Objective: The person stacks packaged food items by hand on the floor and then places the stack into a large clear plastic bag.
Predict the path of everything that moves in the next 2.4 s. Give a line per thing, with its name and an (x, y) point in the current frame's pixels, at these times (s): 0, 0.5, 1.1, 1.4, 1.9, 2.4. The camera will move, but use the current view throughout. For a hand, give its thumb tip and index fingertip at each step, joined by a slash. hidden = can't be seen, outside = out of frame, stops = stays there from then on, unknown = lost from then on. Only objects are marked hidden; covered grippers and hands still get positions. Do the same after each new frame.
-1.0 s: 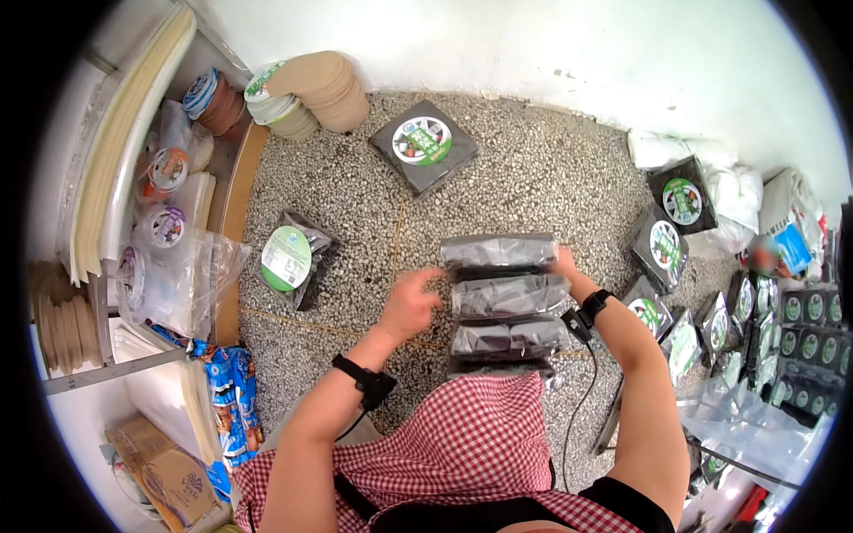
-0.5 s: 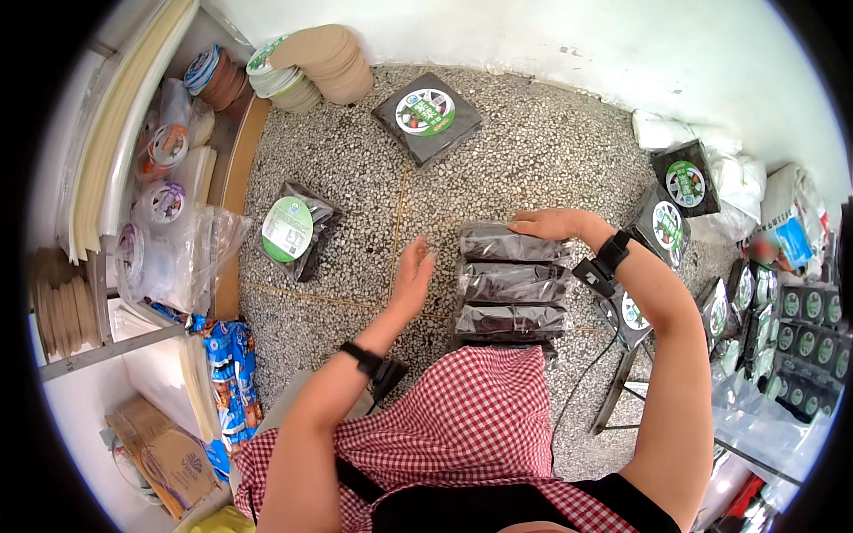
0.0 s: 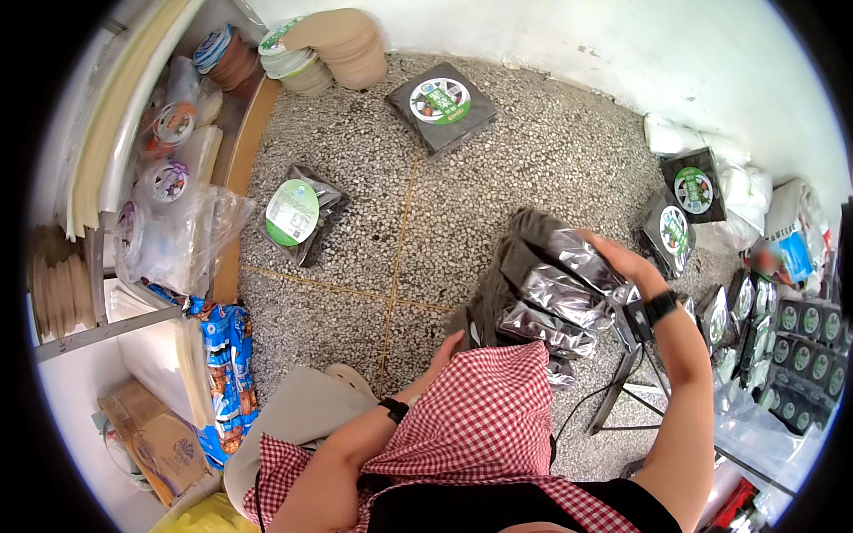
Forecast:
stack of black plastic-wrapped packages: (540, 301) (496, 274) (446, 371) hidden hidden hidden
left hand: (456, 330)/(470, 331) (425, 261)/(416, 251) (217, 239)/(300, 271) unknown
right hand: (591, 233)/(571, 230) (565, 294)/(581, 280) (680, 418)/(626, 373) unknown

